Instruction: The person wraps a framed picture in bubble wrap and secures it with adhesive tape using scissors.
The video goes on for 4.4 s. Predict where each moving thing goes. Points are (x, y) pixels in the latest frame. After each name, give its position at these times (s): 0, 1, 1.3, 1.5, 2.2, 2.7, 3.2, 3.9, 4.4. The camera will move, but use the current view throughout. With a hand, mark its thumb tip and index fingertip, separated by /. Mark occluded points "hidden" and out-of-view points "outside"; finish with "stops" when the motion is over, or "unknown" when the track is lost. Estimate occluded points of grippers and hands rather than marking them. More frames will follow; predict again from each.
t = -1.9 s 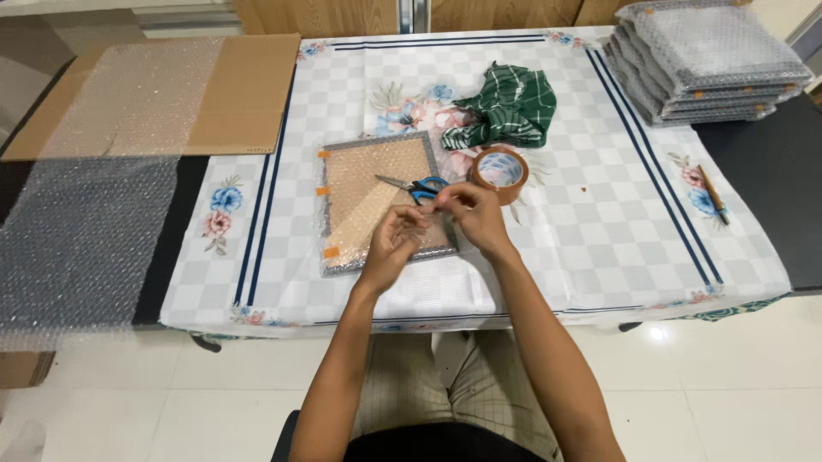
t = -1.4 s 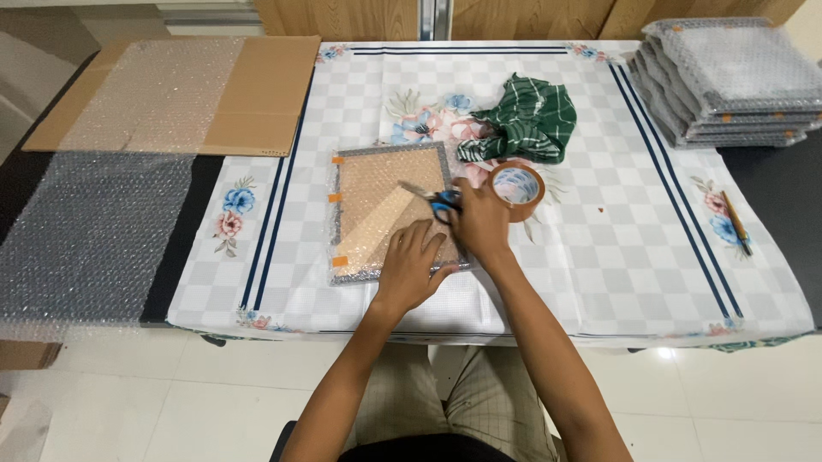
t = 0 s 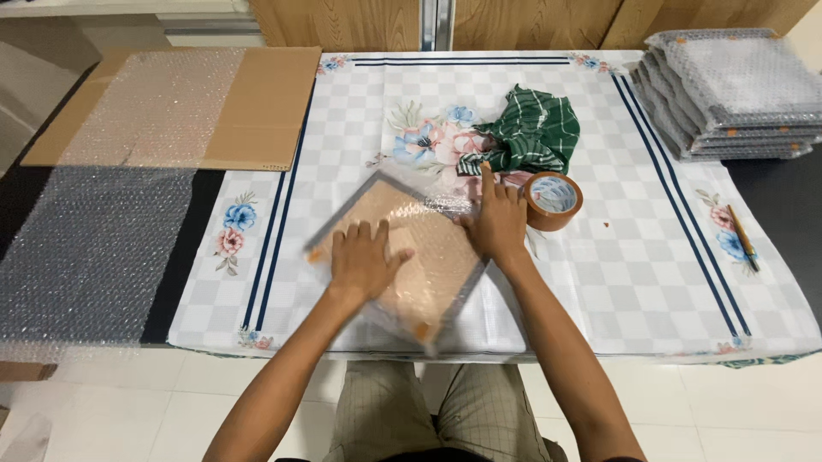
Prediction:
bubble-wrapped picture frame: (405, 254) (419, 264) (421, 268) (420, 267) (417, 239) (417, 234) stops
small piece of brown tape: (487, 167) (429, 147) (423, 142) (419, 139) (407, 129) (408, 124) (405, 138) (403, 165) (407, 174)
left hand: (410, 246)/(384, 224) (398, 186)/(401, 187) (404, 195)/(402, 193) (402, 191)/(402, 192) (400, 177)/(404, 168) (401, 172)/(406, 169) (404, 184)/(402, 182) (402, 186)/(406, 186) (402, 187)/(401, 163)
right hand: (456, 220)/(486, 167) (430, 190)/(421, 155) (422, 193)/(410, 166) (421, 189)/(404, 160) (419, 171)/(407, 136) (416, 170)/(407, 130) (416, 176)/(406, 141) (414, 168)/(410, 165) (416, 174)/(413, 145)

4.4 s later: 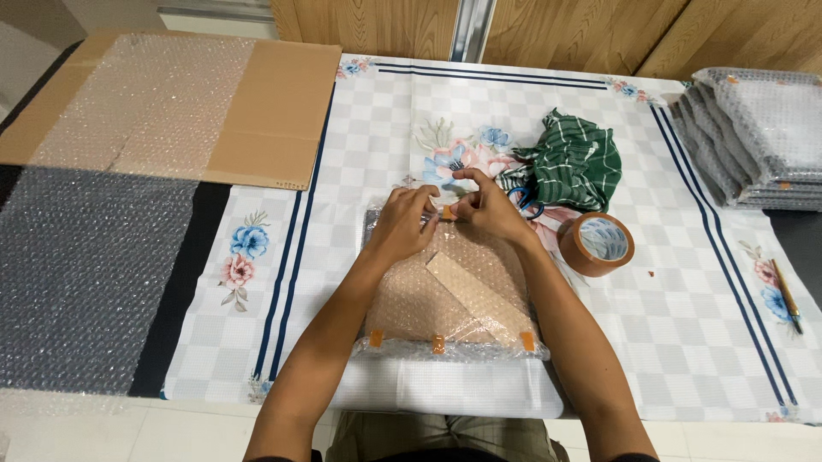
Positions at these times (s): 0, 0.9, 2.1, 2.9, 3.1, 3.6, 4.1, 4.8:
roll of brown tape: (596, 244) (596, 244) (596, 244) (591, 239) (590, 241) (550, 205) (454, 201) (455, 222)
left hand: (437, 222)/(440, 196) (444, 213)/(437, 212) (434, 221)/(440, 218) (463, 228)/(464, 222) (528, 236)/(532, 230) (572, 252)/(567, 218) (462, 222)/(450, 171) (454, 230)/(447, 227)
right hand: (455, 210)/(452, 176) (453, 215)/(451, 210) (453, 222)/(454, 218) (582, 247)/(584, 226) (582, 270)/(588, 255) (559, 249)/(569, 227) (463, 227)/(467, 202) (463, 248)/(470, 226)

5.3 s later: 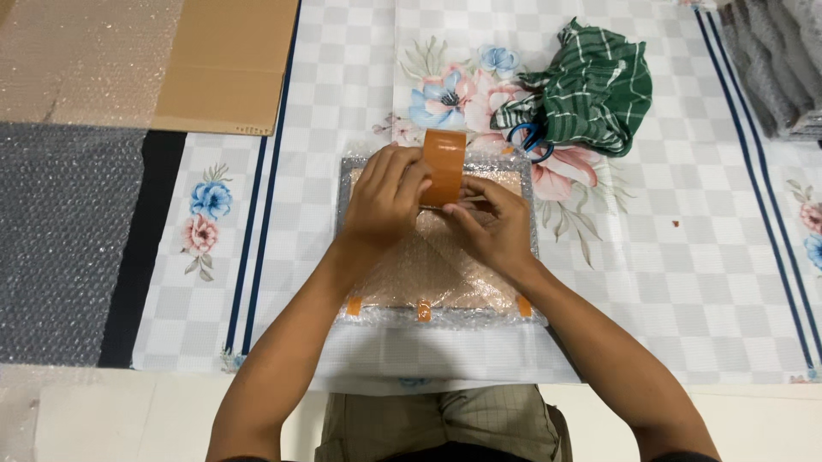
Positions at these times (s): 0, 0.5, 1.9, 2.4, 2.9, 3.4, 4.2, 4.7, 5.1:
roll of brown tape: (442, 168) (438, 169) (437, 169) (439, 170) (446, 170) (564, 180) (592, 209) (579, 210) (568, 216)
left hand: (435, 173)/(422, 173) (428, 173)/(417, 174) (435, 170)/(420, 165) (436, 174)/(430, 152) (433, 163)/(431, 166) (550, 160)/(551, 168) (610, 191)/(613, 159) (594, 186)/(588, 177) (563, 187)/(553, 181)
right hand: (446, 205)/(455, 180) (443, 203)/(453, 179) (434, 177)/(438, 180) (446, 166)/(453, 169) (458, 176)/(459, 160) (578, 171)/(577, 164) (616, 184)/(621, 187) (623, 190)/(620, 191) (556, 161)/(548, 143)

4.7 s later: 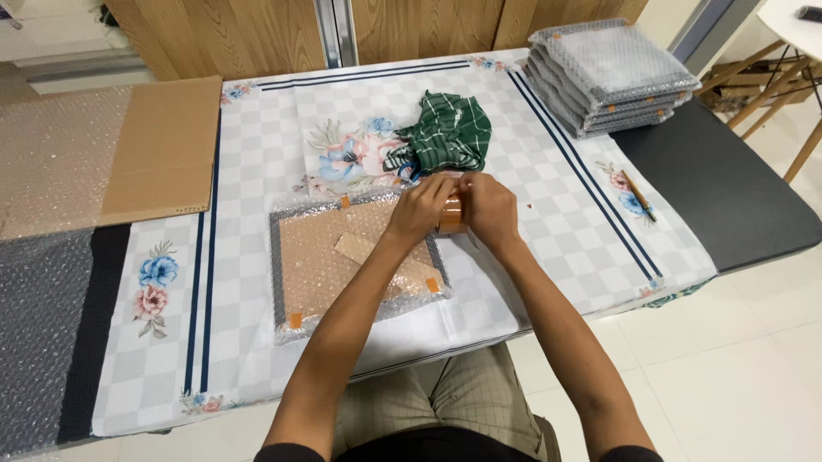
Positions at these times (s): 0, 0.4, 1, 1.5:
blue-handled scissors: (407, 173) (407, 173) (463, 187) (513, 200)
left hand: (457, 190)/(452, 185) (429, 191)/(424, 190) (442, 185)/(438, 186) (469, 190)/(464, 191)
right hand: (467, 184)/(469, 187) (430, 181)/(422, 171) (462, 200)/(470, 201) (515, 208)/(524, 207)

